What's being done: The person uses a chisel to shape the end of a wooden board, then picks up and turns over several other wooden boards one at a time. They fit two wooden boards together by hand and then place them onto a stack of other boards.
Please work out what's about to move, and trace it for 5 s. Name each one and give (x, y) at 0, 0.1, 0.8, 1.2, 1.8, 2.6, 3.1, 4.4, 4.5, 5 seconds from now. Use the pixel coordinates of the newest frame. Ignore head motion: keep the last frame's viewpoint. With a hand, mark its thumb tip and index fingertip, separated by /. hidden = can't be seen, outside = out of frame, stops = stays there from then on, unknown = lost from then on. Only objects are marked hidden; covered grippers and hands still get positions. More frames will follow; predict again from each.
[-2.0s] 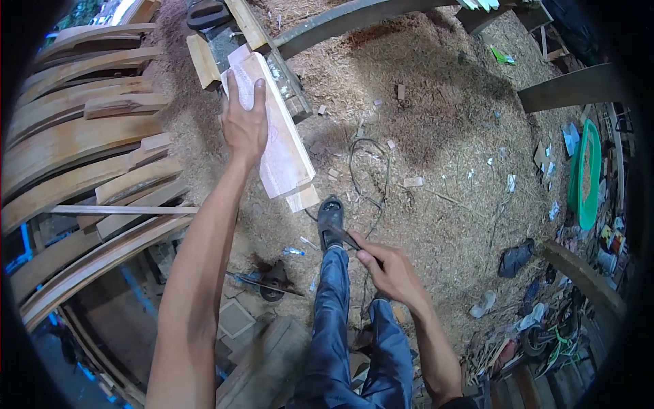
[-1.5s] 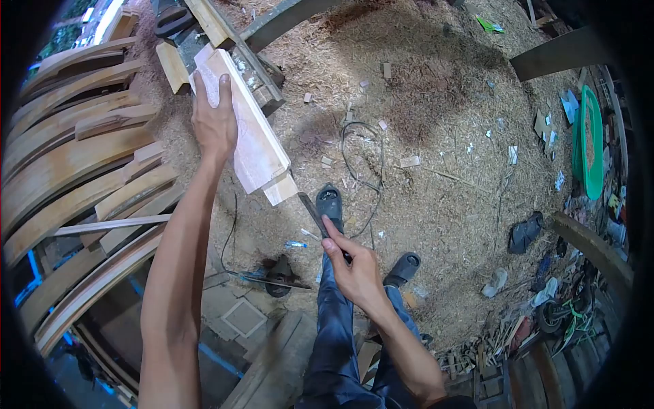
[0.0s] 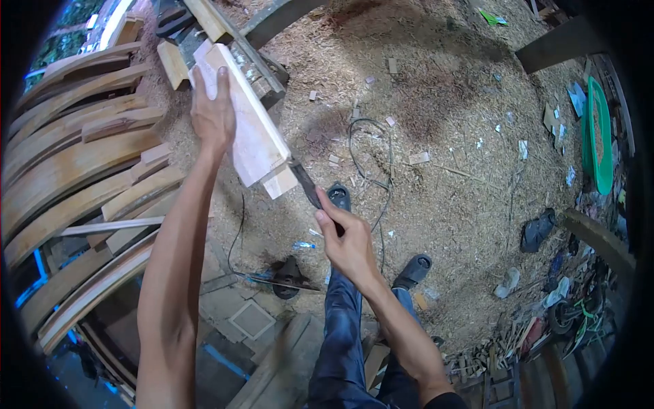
dark steel chisel: (316, 199) (320, 208) (315, 198) (326, 220) (323, 217) (325, 224) (320, 207) (332, 174) (333, 171) (332, 180)
right hand: (318, 218)/(319, 196) (325, 226)/(326, 202) (317, 213)/(318, 187) (332, 239)/(331, 212) (329, 235)/(330, 210) (328, 238)/(330, 213) (327, 228)/(326, 204) (335, 182)/(334, 171) (336, 179)/(334, 172) (334, 182)/(329, 180)

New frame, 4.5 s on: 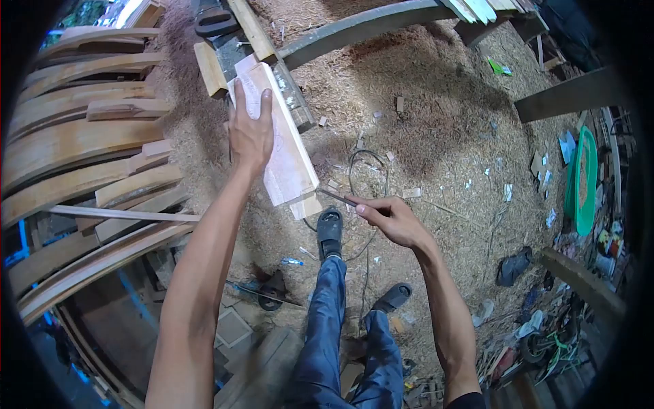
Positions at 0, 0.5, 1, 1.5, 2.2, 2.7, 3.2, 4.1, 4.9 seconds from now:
pale wooden board with tenoned ends: (280, 139) (278, 140) (257, 138) (256, 136) outside outside (124, 199) (237, 106) (257, 87)
dark steel chisel: (354, 202) (349, 210) (349, 168) (360, 208) (551, 404) hidden (228, 290) (353, 103) (346, 116)
left hand: (268, 94)/(234, 82) (268, 94)/(234, 84) (263, 100)/(231, 86) (245, 117)/(229, 135) (178, 380)/(217, 334) (138, 403)/(162, 365) (124, 190)/(152, 176) (272, 102)/(261, 79) (281, 52)/(258, 31)
right hand: (357, 210)/(352, 203) (352, 212)/(344, 209) (318, 187)/(319, 178) (335, 192)/(337, 202) unknown

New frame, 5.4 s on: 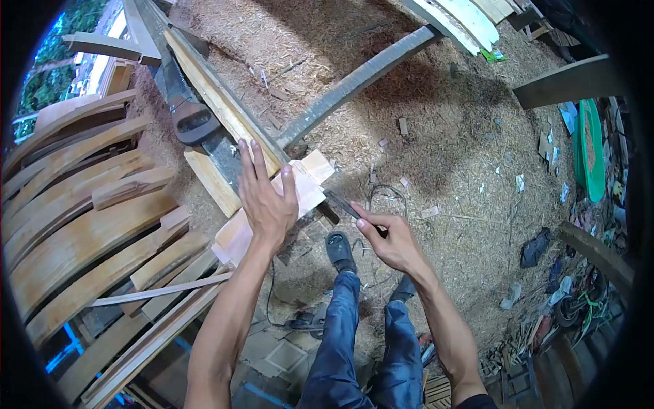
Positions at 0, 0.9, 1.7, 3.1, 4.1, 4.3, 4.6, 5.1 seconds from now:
pale wooden board with tenoned ends: (272, 210) (252, 224) (211, 305) (45, 235) (131, 322) (177, 343) (213, 322) (193, 235)
dark steel chisel: (356, 214) (382, 210) (322, 364) (145, 346) (210, 403) (290, 393) (319, 341) (261, 204)
left hand: (284, 167)/(253, 142) (268, 194)/(247, 168) (163, 286)/(175, 272) (16, 198)/(18, 191) (150, 363)/(168, 321) (208, 383)/(233, 349) (206, 353)/(220, 315) (181, 215)/(195, 212)
right hand: (361, 225)/(354, 206) (362, 197)/(370, 202) (295, 349)/(306, 351) (121, 312)/(126, 303) (157, 375)/(191, 356) (244, 375)/(265, 360) (300, 327)/(323, 307) (267, 220)/(270, 191)

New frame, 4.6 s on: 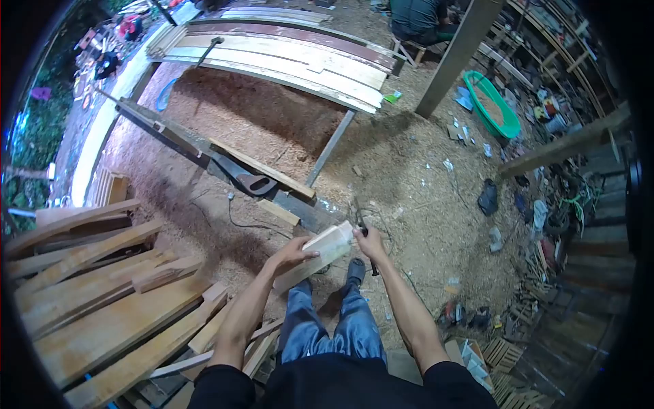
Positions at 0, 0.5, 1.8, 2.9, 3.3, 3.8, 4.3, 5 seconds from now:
pale wooden board with tenoned ends: (315, 255) (270, 240) (105, 186) (82, 137) (85, 119) (106, 75) (132, 42) (159, 15)
dark steel chisel: (366, 240) (309, 212) hidden hidden hidden hidden hidden hidden
left hand: (321, 258)/(318, 245) (267, 231)/(272, 231) (107, 210)/(109, 211) (79, 146)/(81, 148) (84, 128)/(85, 130) (108, 75)/(109, 75) (139, 37)/(141, 37) (171, 8)/(174, 8)
right hand: (355, 231)/(359, 224) (315, 218)/(312, 204) (117, 169)/(124, 159) (96, 127)/(100, 120) (95, 112)/(101, 107) (112, 80)/(117, 80) (132, 52)/(135, 54) (153, 28)/(153, 34)

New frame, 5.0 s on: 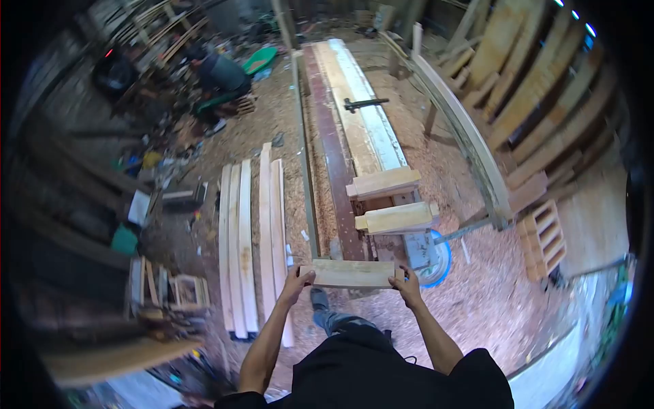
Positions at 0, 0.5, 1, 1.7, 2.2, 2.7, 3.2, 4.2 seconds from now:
pale wooden board with tenoned ends: (353, 274) (333, 251) (320, 184) (328, 129) (340, 121) stops
left hand: (313, 270)/(310, 267) (306, 227)/(307, 219) (302, 161)/(316, 152) (311, 120)/(314, 124) (328, 115)/(334, 113) (332, 115)/(339, 111) (364, 178)/(367, 180) (357, 164)/(361, 167)
right hand: (389, 278)/(400, 265) (347, 275)/(370, 268) (318, 210)/(335, 208) (329, 127)/(345, 138) (333, 121)/(348, 124) (340, 140)/(347, 144) (361, 198)/(373, 201) (362, 199)/(369, 208)

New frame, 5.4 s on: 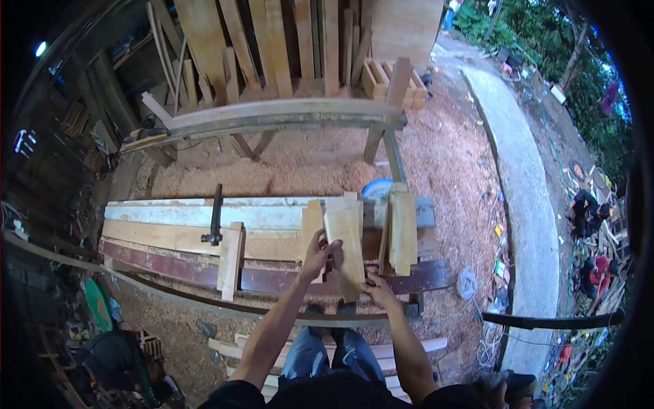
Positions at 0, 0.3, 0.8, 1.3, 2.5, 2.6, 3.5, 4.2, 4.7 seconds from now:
yellowish wooden board with tenoned ends: (345, 245) (335, 233) (351, 247) (435, 259) (493, 141) (489, 130) (441, 59) (400, 44) (369, 41)
left hand: (339, 241)/(331, 230) (319, 226)/(305, 207) (302, 221)/(306, 219) (405, 255)/(399, 244) (478, 129)/(477, 139) (473, 118)/(473, 128) (436, 61)/(432, 63) (398, 49)/(394, 50) (377, 45)/(372, 47)
right hand: (360, 284)/(360, 272) (365, 274)/(367, 265) (393, 278)/(399, 267) (472, 262)/(469, 258) (517, 136)/(513, 143) (513, 123)/(510, 130) (452, 45)/(448, 50) (402, 30)/(397, 30) (360, 30)/(358, 32)

